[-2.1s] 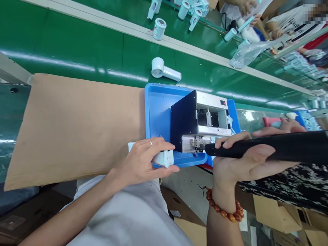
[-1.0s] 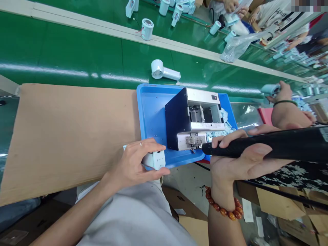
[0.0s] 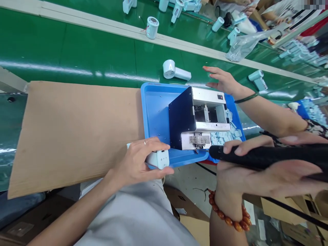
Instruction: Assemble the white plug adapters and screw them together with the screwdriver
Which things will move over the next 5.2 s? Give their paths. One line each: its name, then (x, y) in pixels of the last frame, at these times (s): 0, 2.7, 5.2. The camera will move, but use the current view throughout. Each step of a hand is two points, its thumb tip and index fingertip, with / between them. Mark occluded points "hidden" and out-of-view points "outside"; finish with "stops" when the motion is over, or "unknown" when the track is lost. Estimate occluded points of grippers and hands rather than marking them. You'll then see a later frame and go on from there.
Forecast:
black electric screwdriver: (274, 159) (249, 188) (202, 171)
white adapter body: (154, 158) (127, 118) (130, 69)
left hand: (174, 173)/(167, 151) (144, 124)/(129, 102) outside
right hand: (296, 171)/(306, 149) (243, 192)/(246, 166) unknown

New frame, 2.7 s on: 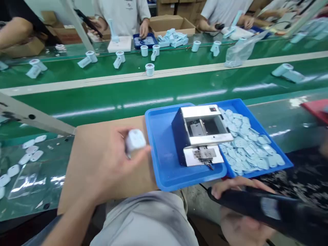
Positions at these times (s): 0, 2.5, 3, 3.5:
black electric screwdriver: (269, 209) (211, 188) (211, 188) (276, 178)
white adapter body: (134, 142) (139, 102) stops
white adapter body: hidden (10, 163) (130, 195) (152, 178)
small white end cap: hidden hidden (138, 198) (155, 179)
left hand: (147, 145)/(134, 130) (38, 154)/(27, 155) (152, 226)/(145, 181) (166, 192)/(158, 169)

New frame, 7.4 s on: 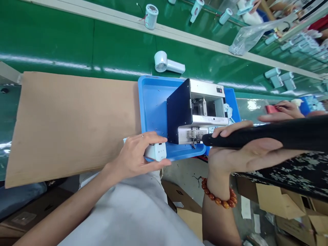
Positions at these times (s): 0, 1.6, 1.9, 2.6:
black electric screwdriver: (272, 135) hidden hidden (295, 195)
left hand: (171, 163)/(165, 141) (173, 168)/(167, 143) (170, 166)/(166, 143) (166, 156)/(160, 136)

